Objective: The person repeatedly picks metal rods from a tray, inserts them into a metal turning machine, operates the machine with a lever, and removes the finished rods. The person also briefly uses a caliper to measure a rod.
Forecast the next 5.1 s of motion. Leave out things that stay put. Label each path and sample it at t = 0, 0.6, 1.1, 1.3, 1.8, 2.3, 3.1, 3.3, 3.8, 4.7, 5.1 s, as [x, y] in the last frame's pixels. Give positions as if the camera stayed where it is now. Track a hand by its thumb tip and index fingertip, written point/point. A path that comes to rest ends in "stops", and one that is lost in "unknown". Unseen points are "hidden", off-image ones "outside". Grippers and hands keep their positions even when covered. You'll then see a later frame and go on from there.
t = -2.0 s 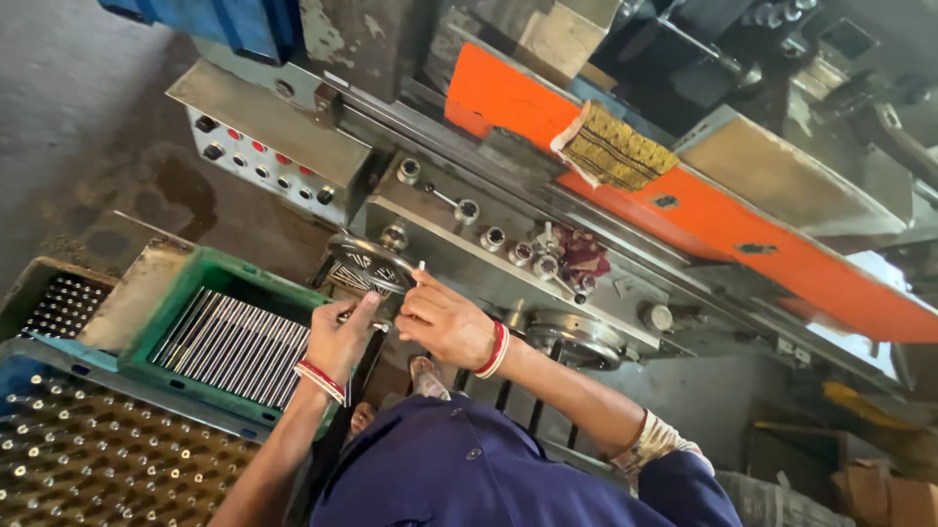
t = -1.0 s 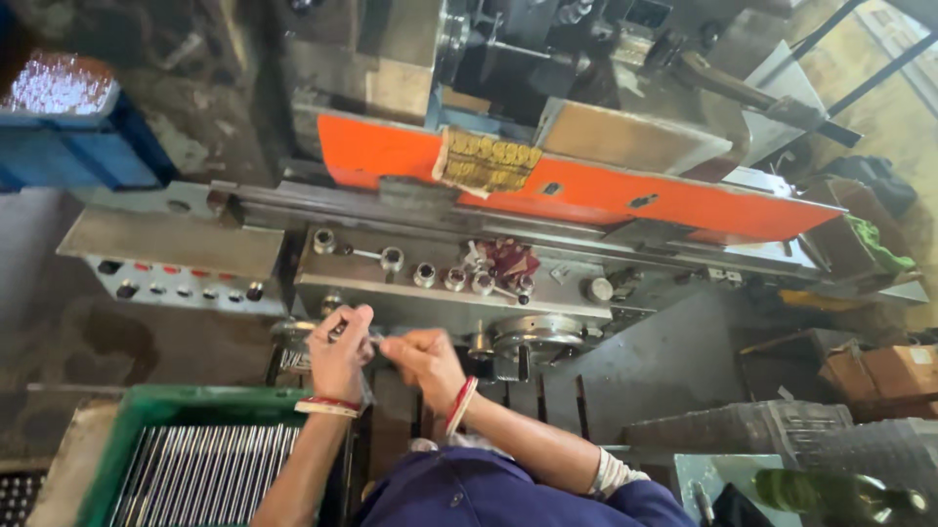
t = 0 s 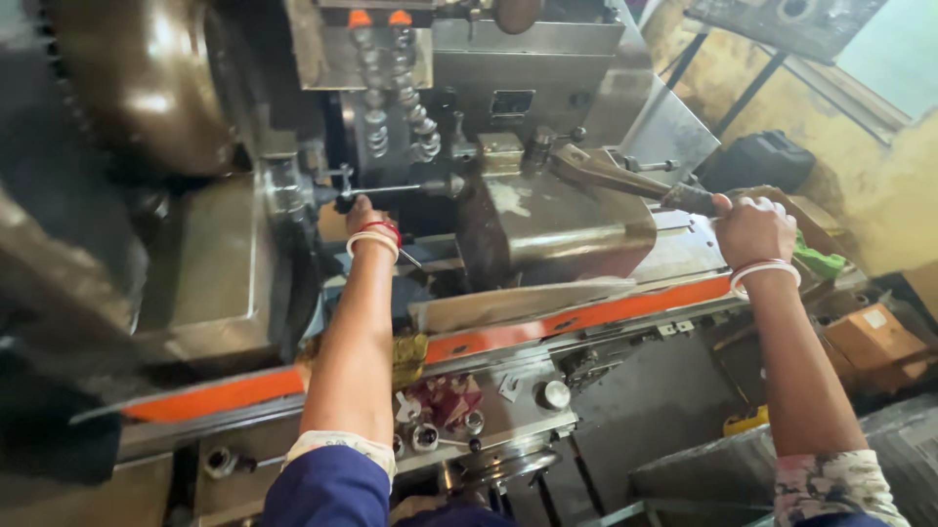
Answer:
steel rod: [390, 189] [378, 205] [376, 212] [375, 214] [374, 203] [377, 200] outside outside outside outside outside
steel rod: [406, 256] [426, 230] [412, 236] [392, 209] [396, 191] [392, 188] [381, 190] [381, 190] [381, 190] hidden hidden
small metal drive clamp: [344, 190] [349, 203] [340, 224] [331, 217] [340, 218] [338, 217] outside outside outside outside outside
small metal drive clamp: hidden hidden hidden [357, 196] [353, 192] [350, 191] [304, 200] [304, 200] hidden hidden hidden
long metal lever with dark grip: [652, 187] [640, 198] [656, 188] [658, 184] [646, 189] [651, 183] [552, 248] hidden hidden hidden hidden
small control lever with black ball knob: [267, 457] [267, 457] [267, 457] [267, 457] [267, 457] [267, 457] [267, 457] [256, 453] [284, 437] stops
left hand: [356, 185]/[370, 200] [360, 196]/[373, 196] [360, 196]/[371, 195] [354, 190]/[359, 192] [351, 183]/[360, 183] [347, 180]/[356, 179] [123, 480]/[67, 484] outside outside outside outside
right hand: [717, 201]/[740, 220] [701, 225]/[730, 245] [722, 189]/[741, 210] [726, 190]/[746, 214] [713, 204]/[743, 231] [707, 221]/[741, 195] [314, 481]/[291, 460] [273, 475]/[244, 426] outside outside outside

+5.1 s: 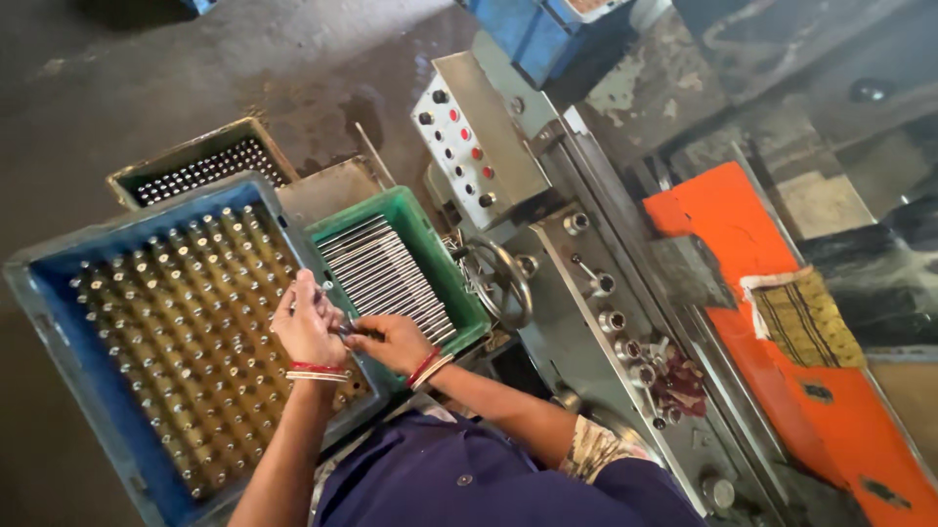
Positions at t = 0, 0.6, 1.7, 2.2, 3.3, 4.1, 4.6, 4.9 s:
steel rod: [356, 332] [333, 234] [357, 231] hidden hidden hidden hidden hidden
steel rod: hidden hidden hidden hidden [325, 409] [441, 345] [434, 381] [427, 385]
small metal drive clamp: [322, 307] [215, 360] [221, 363] [241, 345] [241, 359] [407, 324] [446, 318] [457, 343]
left hand: [301, 274]/[311, 296] [207, 359]/[214, 361] [210, 362]/[218, 363] [233, 345]/[239, 348] [232, 358]/[246, 360] [403, 303]/[414, 312] [467, 315]/[461, 313] [487, 340]/[468, 342]
right hand: [348, 339]/[344, 328] [340, 241]/[343, 231] [377, 210]/[382, 217] [428, 295]/[431, 298] [334, 400]/[339, 397] [465, 363]/[469, 357] [485, 402]/[487, 379] [497, 369]/[504, 394]

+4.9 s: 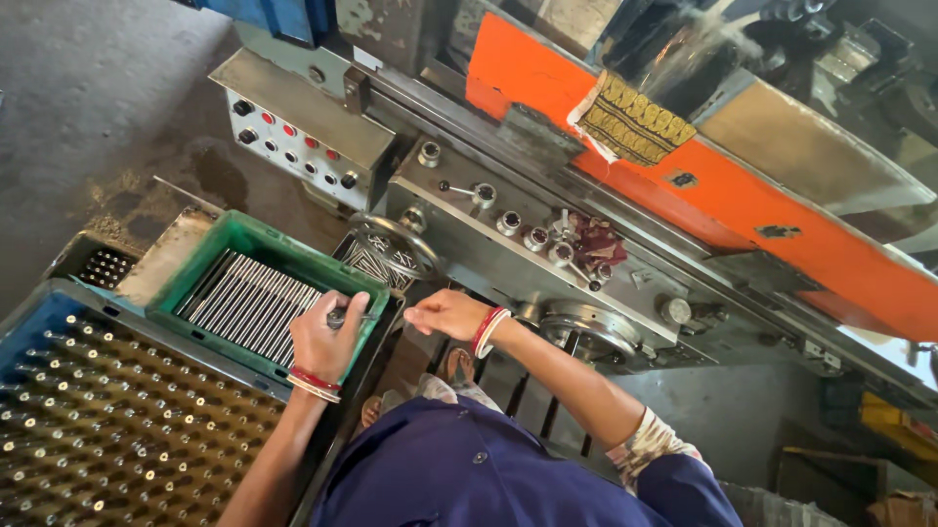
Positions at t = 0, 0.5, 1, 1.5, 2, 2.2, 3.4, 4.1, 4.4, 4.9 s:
steel rod: hidden hidden hidden hidden [706, 25] [706, 25] [706, 25] [699, 42] [671, 37] [686, 36]
steel rod: [341, 367] [330, 380] [342, 361] [354, 344] [465, 166] [599, 77] [680, 89] [685, 92] [686, 88] [691, 49]
small metal drive clamp: [339, 315] [344, 317] [350, 321] [369, 298] [462, 121] hidden hidden hidden [664, 69] [656, 36]
small metal drive clamp: hidden hidden hidden hidden outside outside outside [668, 15] [640, 22] [646, 26]
left hand: [364, 295]/[352, 307] [354, 295]/[362, 316] [364, 298]/[364, 324] [363, 265]/[359, 283] [480, 92]/[483, 94] outside [685, 11]/[692, 27] [671, 20]/[680, 28] [669, 42]/[671, 37] [670, 18]/[670, 20]
right hand: [405, 316]/[429, 334] [387, 335]/[381, 324] [372, 345]/[396, 341] [391, 320]/[434, 327] [799, 242]/[809, 234] outside outside outside outside outside

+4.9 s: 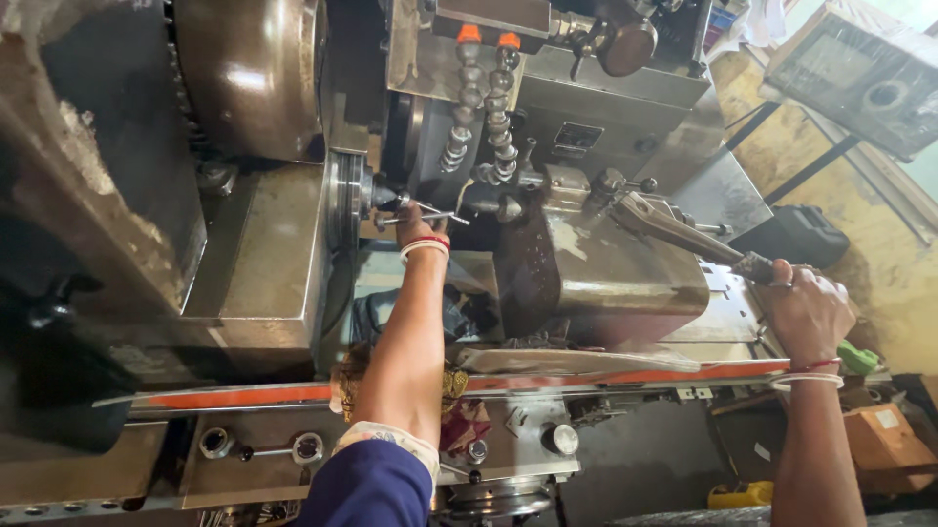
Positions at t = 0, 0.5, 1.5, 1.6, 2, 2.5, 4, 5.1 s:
steel rod: [425, 218] [435, 211] outside outside outside outside outside hidden
small metal drive clamp: [405, 201] [402, 199] [371, 213] [371, 213] [371, 213] [371, 213] hidden hidden
small metal drive clamp: [383, 221] [387, 224] [264, 417] outside outside outside outside outside
long metal lever with dark grip: [706, 246] [693, 255] [693, 212] stops
left hand: [405, 194]/[406, 194] [402, 190]/[406, 185] [326, 401]/[313, 390] [188, 501]/[141, 489] outside outside outside outside
right hand: [780, 264]/[787, 285] [758, 298]/[776, 330] outside outside/[276, 518] outside/[236, 479] outside outside outside

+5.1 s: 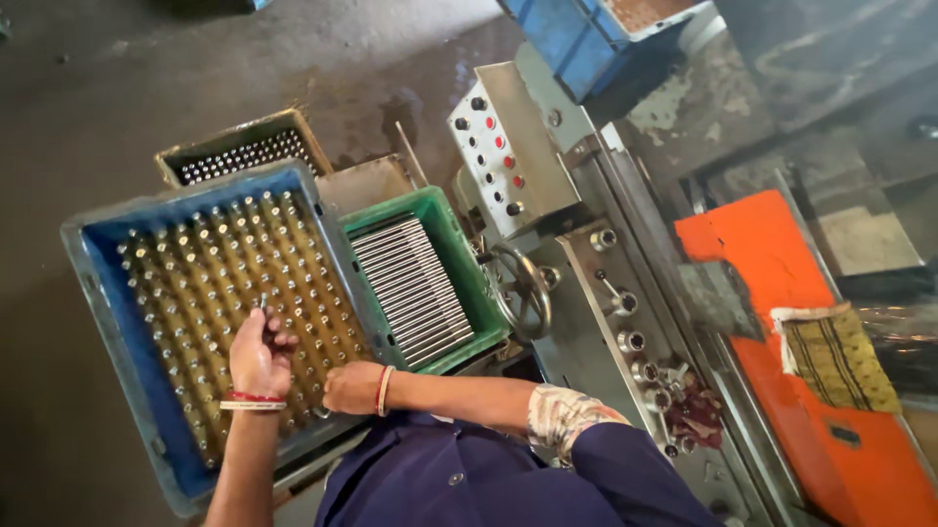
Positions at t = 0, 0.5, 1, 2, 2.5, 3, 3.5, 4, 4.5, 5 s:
steel rod: [321, 410] [386, 328] [479, 343] [436, 392] [431, 401] [475, 385] [527, 325] [571, 275] [934, 316] [820, 356]
small metal drive clamp: [264, 310] [362, 315] [446, 318] [474, 341] [481, 354] [481, 355] [391, 293] [600, 234] outside hidden
left hand: [255, 308]/[269, 309] [352, 307]/[374, 309] [445, 306]/[452, 314] [497, 330]/[484, 348] [499, 340]/[485, 361] [511, 342]/[491, 367] [409, 249]/[415, 271] [605, 221]/[607, 221] outside [911, 340]/[903, 334]
right hand: [332, 407]/[337, 403] [370, 348]/[367, 333] [485, 358]/[498, 354] [521, 392]/[525, 384] [509, 394]/[513, 382] [482, 402]/[496, 422] [598, 459]/[595, 488] outside outside outside

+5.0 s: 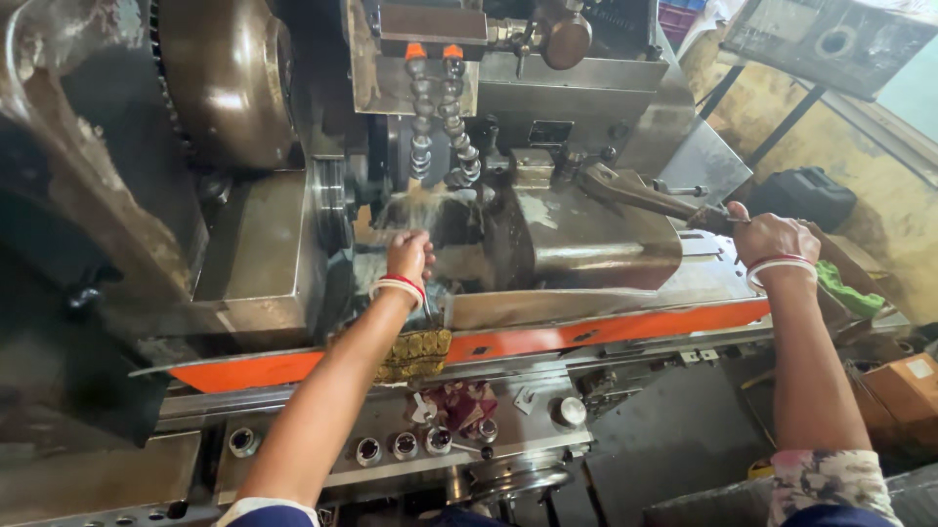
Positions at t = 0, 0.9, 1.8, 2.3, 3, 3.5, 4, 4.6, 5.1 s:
steel rod: hidden [431, 193] [431, 193] [429, 193] [402, 216] [414, 205] [418, 211] [306, 415] outside
steel rod: [424, 297] [450, 243] [442, 234] [444, 237] [438, 232] [428, 195] [427, 197] [411, 196] [411, 196]
small metal drive clamp: hidden [384, 195] [384, 195] [387, 190] [379, 212] [378, 218] [377, 215] [337, 262] outside
small metal drive clamp: hidden hidden hidden hidden hidden [395, 199] [387, 202] [341, 205] [341, 205]
long metal lever with dark grip: [671, 206] [667, 203] [665, 201] [663, 201] [665, 198] [660, 200] [664, 200] [588, 213] hidden
left hand: [428, 229]/[424, 228] [419, 180]/[424, 192] [403, 175]/[420, 183] [394, 184]/[399, 188] [397, 197]/[403, 196] [390, 190]/[391, 190] [394, 194]/[396, 193] [385, 257]/[381, 269] outside
right hand: [735, 203]/[758, 238] [737, 206]/[754, 243] [737, 204]/[751, 238] [729, 213]/[751, 244] [734, 200]/[755, 220] [721, 208]/[746, 243] [726, 236]/[750, 213] [381, 515]/[351, 489] [284, 505]/[263, 447]

